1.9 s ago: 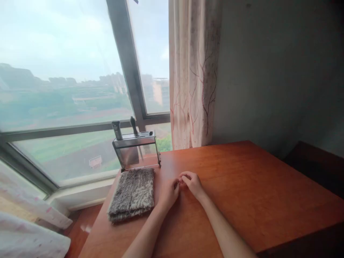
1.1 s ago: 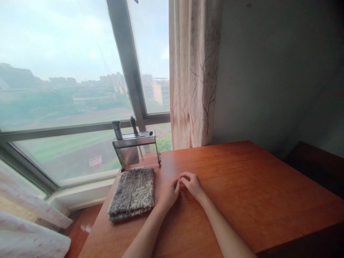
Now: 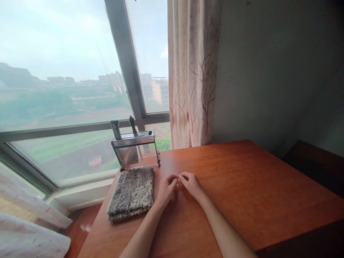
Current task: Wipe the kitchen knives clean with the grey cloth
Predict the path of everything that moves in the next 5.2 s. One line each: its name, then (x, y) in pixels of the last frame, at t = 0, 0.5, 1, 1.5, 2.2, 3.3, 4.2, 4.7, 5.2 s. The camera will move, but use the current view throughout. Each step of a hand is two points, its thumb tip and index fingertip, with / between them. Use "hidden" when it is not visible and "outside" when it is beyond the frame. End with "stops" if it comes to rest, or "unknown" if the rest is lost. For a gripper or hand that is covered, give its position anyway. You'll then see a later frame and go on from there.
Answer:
grey fluffy cloth: (132, 193) (132, 193) (132, 193) (132, 193) (132, 193) (132, 193) (132, 193) (142, 192) (178, 189)
left hand: (178, 180)/(181, 179) (175, 180)/(180, 179) (175, 180)/(180, 180) (176, 181)/(180, 181) (176, 177)/(178, 176) (177, 180)/(180, 177) (155, 181)/(157, 174) (136, 186)/(134, 178) (167, 184)/(165, 175)
right hand: (179, 176)/(177, 179) (179, 176)/(177, 180) (179, 177)/(178, 182) (179, 177)/(178, 181) (179, 179)/(177, 179) (178, 178)/(176, 179) (181, 176)/(178, 178) (179, 179)/(176, 180) (189, 175)/(187, 168)

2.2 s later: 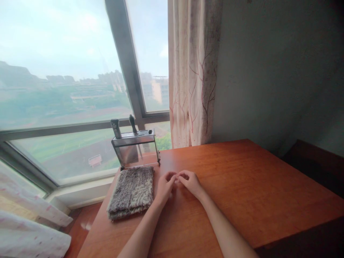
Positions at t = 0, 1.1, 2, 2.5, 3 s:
grey fluffy cloth: (132, 191) (132, 191) (132, 191) (142, 191) (178, 188)
left hand: (176, 176)/(178, 175) (177, 178)/(180, 176) (155, 180)/(156, 173) (136, 185)/(134, 177) (167, 183)/(165, 174)
right hand: (179, 177)/(177, 178) (178, 177)/(176, 178) (180, 175)/(178, 177) (179, 178)/(176, 179) (189, 174)/(186, 167)

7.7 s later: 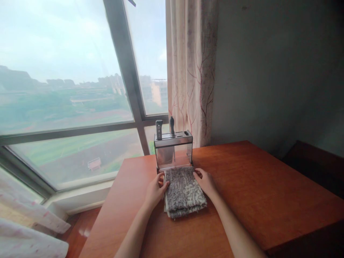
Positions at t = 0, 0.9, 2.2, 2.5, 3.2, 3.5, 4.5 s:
black-handled cleaver: (163, 147) (163, 147) (160, 127) (154, 119) (154, 126) (160, 141) (170, 168)
left hand: (168, 182)/(166, 175) (165, 122)/(162, 122) (149, 97)/(152, 103) (135, 83)/(141, 90) (119, 100)/(129, 102) (123, 120)/(131, 121) (137, 165)/(141, 165)

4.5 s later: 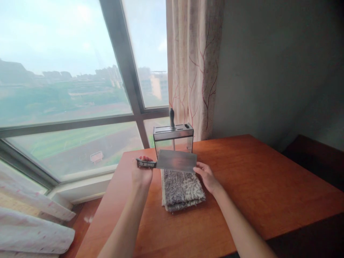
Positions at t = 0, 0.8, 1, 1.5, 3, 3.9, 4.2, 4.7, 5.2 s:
grey fluffy cloth: (182, 186) (182, 186) (182, 186) (182, 186) (193, 177) (196, 176) (197, 175) (194, 174) (192, 171)
black-handled cleaver: (169, 161) (165, 167) (162, 167) (161, 167) (165, 167) (171, 167) (172, 166) (170, 156) (174, 154)
left hand: (136, 159)/(140, 159) (139, 167)/(141, 172) (136, 168)/(138, 173) (134, 167)/(136, 173) (136, 167)/(139, 172) (149, 168)/(155, 169) (152, 168)/(156, 174) (150, 166)/(155, 170) (155, 167)/(163, 167)

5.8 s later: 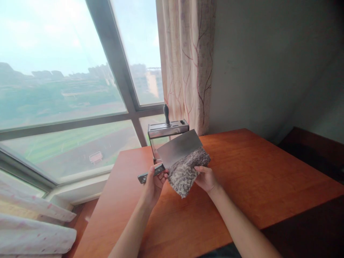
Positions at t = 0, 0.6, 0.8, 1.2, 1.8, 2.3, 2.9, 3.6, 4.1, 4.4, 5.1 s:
grey fluffy cloth: (187, 171) (189, 168) (189, 168) (190, 166) (190, 164) (190, 163) (193, 166) (193, 167) (203, 160) (197, 161) (209, 154)
black-handled cleaver: (172, 153) (172, 154) (173, 153) (172, 152) (171, 151) (171, 150) (178, 152) (185, 155) (183, 154) (183, 152) (185, 158)
left hand: (154, 167)/(161, 165) (154, 167)/(162, 166) (154, 167)/(161, 166) (153, 168)/(161, 164) (154, 167)/(162, 164) (155, 168)/(161, 163) (160, 170)/(167, 164) (173, 175)/(177, 168) (164, 170)/(171, 166) (166, 170)/(171, 165) (166, 171)/(173, 168)
right hand: (195, 168)/(191, 163) (198, 165)/(195, 158) (198, 165)/(195, 158) (199, 164)/(197, 157) (199, 164)/(197, 157) (202, 167)/(199, 159) (199, 167)/(199, 158) (197, 163)/(196, 162) (209, 162)/(203, 154) (200, 163)/(196, 155) (211, 154)/(210, 150)

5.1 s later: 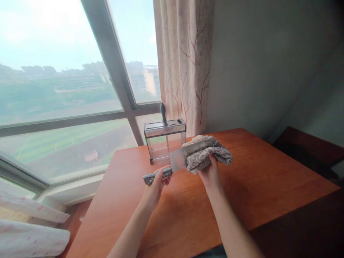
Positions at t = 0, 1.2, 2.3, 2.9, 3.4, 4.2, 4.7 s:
grey fluffy cloth: (206, 153) (198, 159) (188, 165) (199, 160) (184, 171) (199, 160) hidden
black-handled cleaver: (182, 158) (184, 155) (182, 155) (175, 155) (183, 156) (177, 155) (177, 154)
left hand: (162, 170)/(169, 168) (166, 173)/(171, 169) (157, 170)/(165, 168) (150, 167)/(157, 168) (156, 170)/(162, 169) (152, 167)/(160, 168) (151, 166)/(159, 168)
right hand: (208, 153)/(207, 149) (198, 158)/(197, 154) (189, 163)/(189, 159) (199, 161)/(199, 154) (182, 175)/(184, 162) (198, 158)/(199, 152) unknown

